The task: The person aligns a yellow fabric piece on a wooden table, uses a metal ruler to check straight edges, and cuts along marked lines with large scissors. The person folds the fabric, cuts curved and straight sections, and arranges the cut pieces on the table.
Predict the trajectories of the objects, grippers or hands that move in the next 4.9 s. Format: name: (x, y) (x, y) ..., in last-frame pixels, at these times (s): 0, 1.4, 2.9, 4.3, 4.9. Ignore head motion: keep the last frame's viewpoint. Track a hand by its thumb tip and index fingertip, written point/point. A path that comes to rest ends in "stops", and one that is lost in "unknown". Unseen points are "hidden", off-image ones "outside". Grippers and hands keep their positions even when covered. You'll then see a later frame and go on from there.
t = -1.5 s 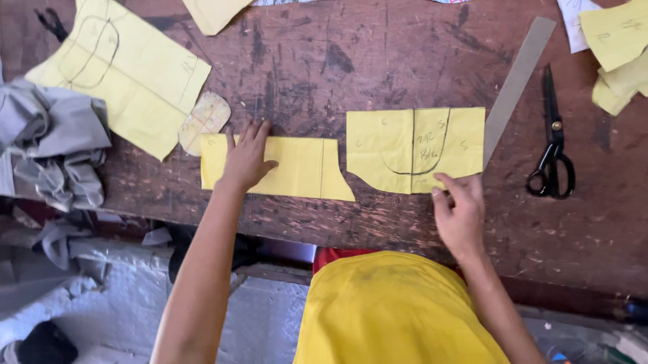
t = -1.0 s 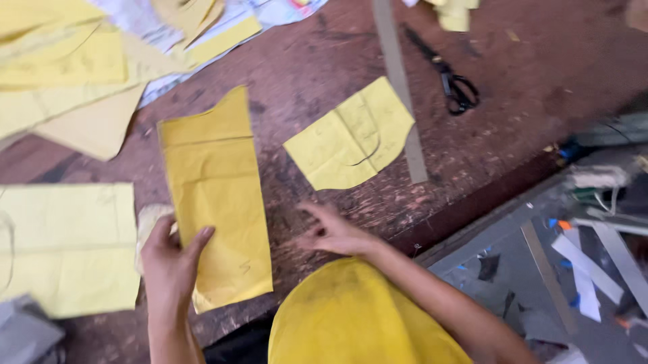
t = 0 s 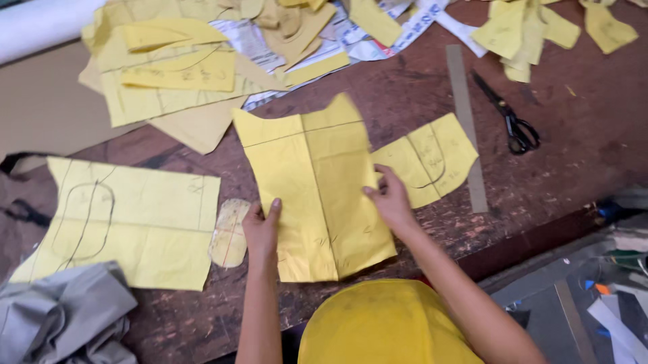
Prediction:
large yellow pattern piece with center crease: (317, 194) (317, 191) (323, 204) (300, 226) (302, 234)
long gray ruler: (466, 126) (466, 126) (466, 126) (483, 109) (348, 187)
left hand: (280, 202)/(281, 203) (344, 190)/(327, 163) (385, 204)/(361, 196) (344, 201)/(317, 195) (319, 188)/(296, 183)
right hand: (362, 190)/(371, 166) (383, 255)/(379, 227) (501, 114)/(514, 96) (482, 120)/(478, 117) (361, 186)/(349, 174)

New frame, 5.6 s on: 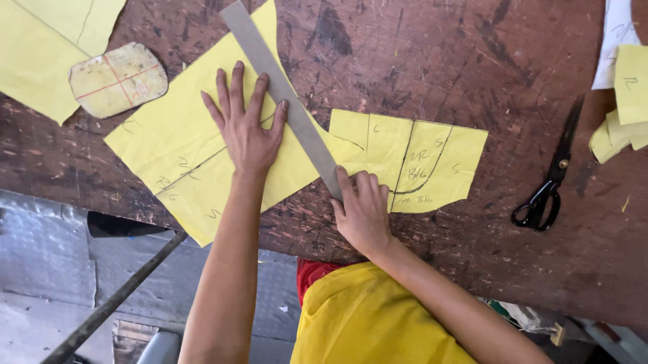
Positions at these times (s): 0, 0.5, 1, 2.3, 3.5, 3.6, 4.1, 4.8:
left hand: (284, 103)/(264, 74) (282, 103)/(262, 72) (282, 106)/(261, 75) (296, 122)/(260, 78) (294, 136)/(251, 55) (293, 139)/(250, 57) (294, 142)/(251, 60) (295, 136)/(257, 54)
right hand: (332, 203)/(339, 167) (331, 204)/(337, 166) (329, 207)/(334, 168) (330, 208)/(335, 170) (482, 207)/(488, 205) (484, 206)/(491, 203) (401, 175)/(378, 160) (394, 213)/(372, 200)

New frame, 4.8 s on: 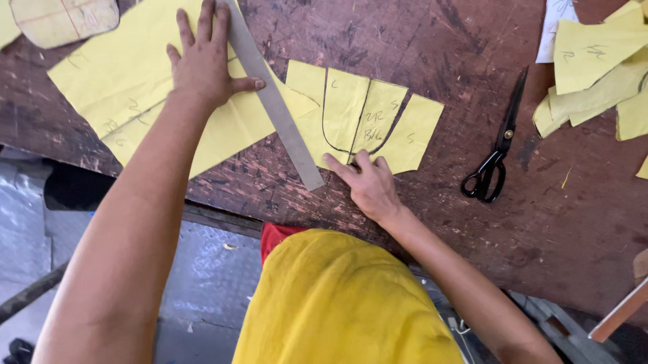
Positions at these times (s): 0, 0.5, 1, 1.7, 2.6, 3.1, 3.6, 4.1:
U-shaped yellow pattern piece: (361, 113) (361, 113) (384, 94) (479, 11) stops
curved yellow pattern piece marked C: (307, 115) (307, 115) (328, 97) (354, 65) (383, 7) stops
curved yellow pattern piece marked S: (404, 149) (407, 142) (413, 131) (427, 131) (451, 91) stops
left hand: (257, 93)/(218, 5) (258, 93)/(217, 6) (259, 94)/(217, 8) (262, 90)/(220, 2) (260, 97)/(213, 11) (261, 97)/(214, 17) (261, 97)/(216, 20) (261, 97)/(219, 19)
right hand: (354, 170)/(331, 156) (352, 167)/(332, 149) (377, 152)/(354, 135) (384, 145)/(371, 130) (321, 112)/(324, 103) (257, 36)/(252, 26) (236, 20)/(232, 15) (230, 4)/outside

